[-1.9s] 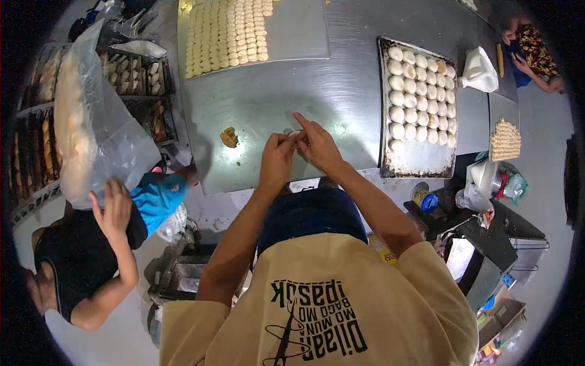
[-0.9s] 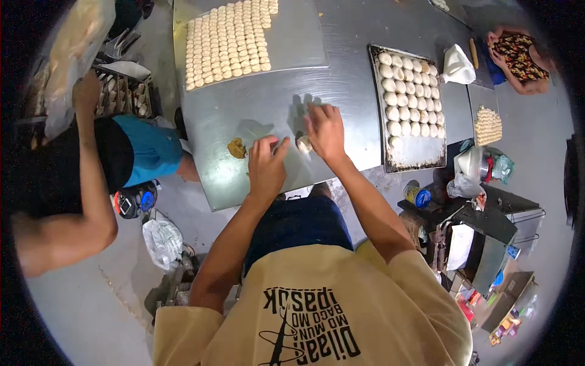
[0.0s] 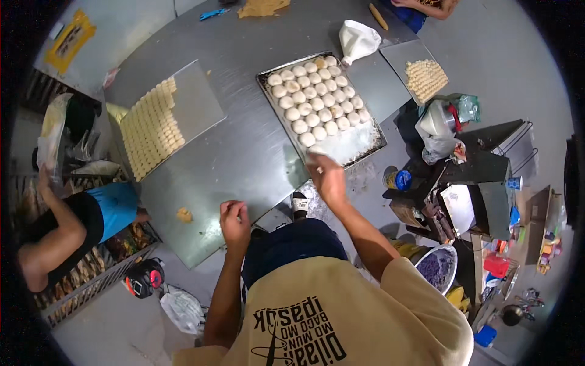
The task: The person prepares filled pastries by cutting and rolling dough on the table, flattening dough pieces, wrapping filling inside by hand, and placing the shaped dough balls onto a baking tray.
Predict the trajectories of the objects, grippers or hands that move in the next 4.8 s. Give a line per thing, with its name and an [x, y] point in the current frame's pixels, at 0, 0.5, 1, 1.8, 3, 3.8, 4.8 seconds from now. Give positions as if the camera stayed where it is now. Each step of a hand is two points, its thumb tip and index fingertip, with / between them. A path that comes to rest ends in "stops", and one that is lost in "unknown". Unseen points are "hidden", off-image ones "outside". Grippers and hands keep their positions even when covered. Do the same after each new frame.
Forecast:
white filled dough ball: [314, 157] [330, 146] stops
white dough piece: hidden hidden hidden [212, 142] [161, 165] [192, 271] [207, 234]
tan filling lump: [185, 215] [185, 215] [185, 215] [185, 215] hidden hidden [193, 182]
left hand: [244, 207]/[244, 203] [319, 164]/[309, 152] [363, 176]/[357, 170] [246, 221]/[242, 219] [153, 163]/[162, 158] [189, 270]/[191, 267] [201, 228]/[205, 225]
right hand: [313, 167]/[311, 156] [334, 156]/[336, 142] [345, 149]/[350, 137] [209, 143]/[209, 139] [165, 164]/[154, 157] [189, 226]/[170, 215] [182, 161]/[185, 179]

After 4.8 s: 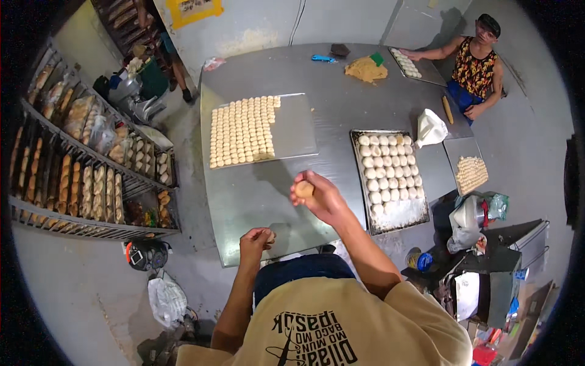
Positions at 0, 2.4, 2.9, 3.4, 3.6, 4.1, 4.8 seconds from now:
white dough piece: [271, 238] [290, 208] [311, 207] [307, 208] [309, 209] [298, 213] [294, 219]
tan filling lump: [304, 189] [282, 209] [305, 212] [303, 210] [304, 213] [296, 217] hidden
left hand: [269, 231]/[270, 230] [291, 211]/[288, 201] [304, 210]/[307, 198] [304, 210]/[305, 203] [307, 209]/[309, 203] [294, 213]/[296, 210] [292, 222]/[289, 217]
right hand: [310, 169]/[304, 184] [295, 206]/[287, 207] [312, 205]/[303, 198] [309, 216]/[304, 203] [310, 210]/[306, 202] [301, 214]/[298, 206] [295, 222]/[292, 217]

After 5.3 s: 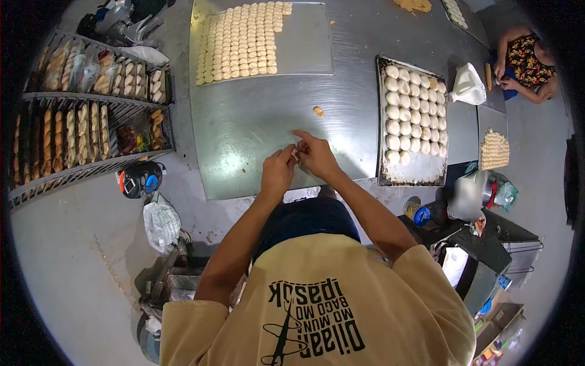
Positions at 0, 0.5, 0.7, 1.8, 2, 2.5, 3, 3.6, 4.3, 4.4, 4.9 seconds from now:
white dough piece: [296, 151] [294, 154] [296, 156] [413, 165] [409, 161] [409, 156] stops
small white dough piece: hidden hidden hidden hidden hidden hidden hidden [285, 10] [315, 111] [316, 111] [312, 105]
left hand: [293, 160]/[295, 149] [289, 173]/[294, 161] [286, 172]/[292, 159] [377, 172]/[384, 170] [390, 169]/[390, 166] [355, 168]/[354, 166] [287, 146]/[283, 137] [291, 140]/[284, 133] [315, 102]/[315, 104] [317, 103]/[316, 106] [318, 107]/[315, 105]
right hand: [301, 155]/[294, 134] [300, 161]/[294, 137] [294, 139]/[294, 119] [411, 171]/[419, 164] [411, 168]/[417, 165] [413, 160]/[418, 154] [351, 81]/[353, 76] [289, 14]/[286, 11] [364, 104]/[360, 94] [369, 106]/[366, 96] [404, 24]/[406, 23]

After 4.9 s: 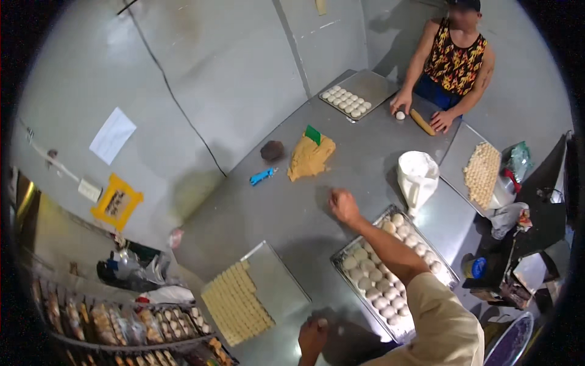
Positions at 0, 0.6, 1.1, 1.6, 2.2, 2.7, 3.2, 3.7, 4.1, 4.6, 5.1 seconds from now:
green dough scraper: [313, 135] [305, 130] [307, 147] [309, 159] [285, 179] [288, 184] stops
large tan filling portion: hidden hidden [312, 164] [309, 167] [302, 195] [312, 218] outside [307, 359] [299, 349] [313, 362] [301, 349]
left hand: [326, 323]/[324, 322] [298, 246]/[295, 238] [299, 146]/[301, 140] [299, 164]/[303, 159] [281, 184]/[279, 185] [304, 208]/[309, 215] [301, 360]/[300, 355] [308, 364]/[300, 357] [286, 334]/[275, 329] outside/[315, 365] [285, 333]/[273, 326]
right hand: [337, 198]/[338, 192] [317, 130]/[316, 129] [316, 144]/[314, 144] [317, 163]/[317, 161] [313, 209]/[305, 185] [319, 228]/[311, 214] [296, 362]/[296, 351] [312, 363]/[300, 355] [286, 333]/[288, 325] outside/[320, 365] [284, 333]/[284, 316]

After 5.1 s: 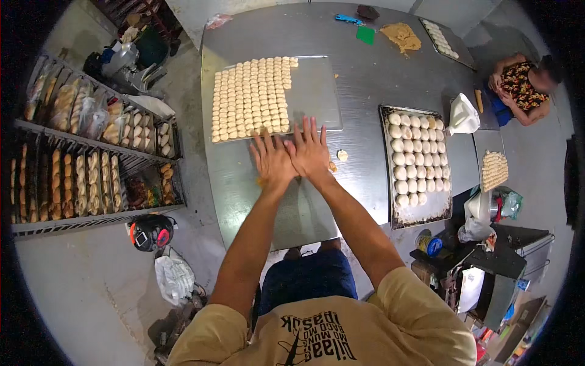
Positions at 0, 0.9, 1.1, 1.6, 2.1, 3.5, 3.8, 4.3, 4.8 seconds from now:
small tan filling scrap: [333, 167] [333, 167] [333, 167] [330, 182] hidden hidden hidden hidden hidden
small white dough piece: [342, 155] [342, 155] [340, 154] [318, 181] [301, 204] [298, 225] [296, 231] [293, 213] [322, 197]
large tan filling portion: [292, 178] [293, 207] [299, 205] [300, 208] [292, 203] [289, 210] [287, 213] [297, 209] [297, 209]
left hand: [287, 147]/[275, 135] [313, 221]/[311, 203] [315, 194]/[310, 185] [318, 178]/[315, 176] [299, 200]/[301, 196] [300, 222]/[306, 219] [295, 226]/[300, 224] [294, 211]/[298, 207] [325, 201]/[321, 191]
right hand: [288, 145]/[296, 127] [343, 171]/[344, 163] [341, 154]/[343, 149] [333, 179]/[329, 166] [329, 200]/[327, 191] [334, 199]/[337, 194] [332, 201]/[334, 193] [360, 187]/[357, 184] [392, 176]/[384, 176]

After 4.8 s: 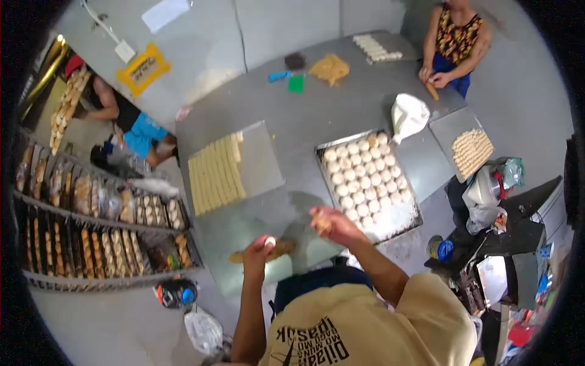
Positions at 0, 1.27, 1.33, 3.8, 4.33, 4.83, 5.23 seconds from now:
small white dough piece: [270, 242] [275, 250] [275, 249] [279, 236] [277, 214] stops
left hand: [271, 244]/[271, 237] [276, 249]/[278, 244] [275, 248]/[278, 244] [278, 241]/[282, 230] [275, 217]/[275, 213] [273, 218]/[276, 206] [277, 216]/[278, 206]
right hand: [320, 211]/[314, 213] [300, 234]/[300, 236] [297, 232]/[298, 231] [284, 237]/[285, 233] [278, 220]/[278, 214] [284, 212]/[282, 199] [283, 214]/[279, 206]

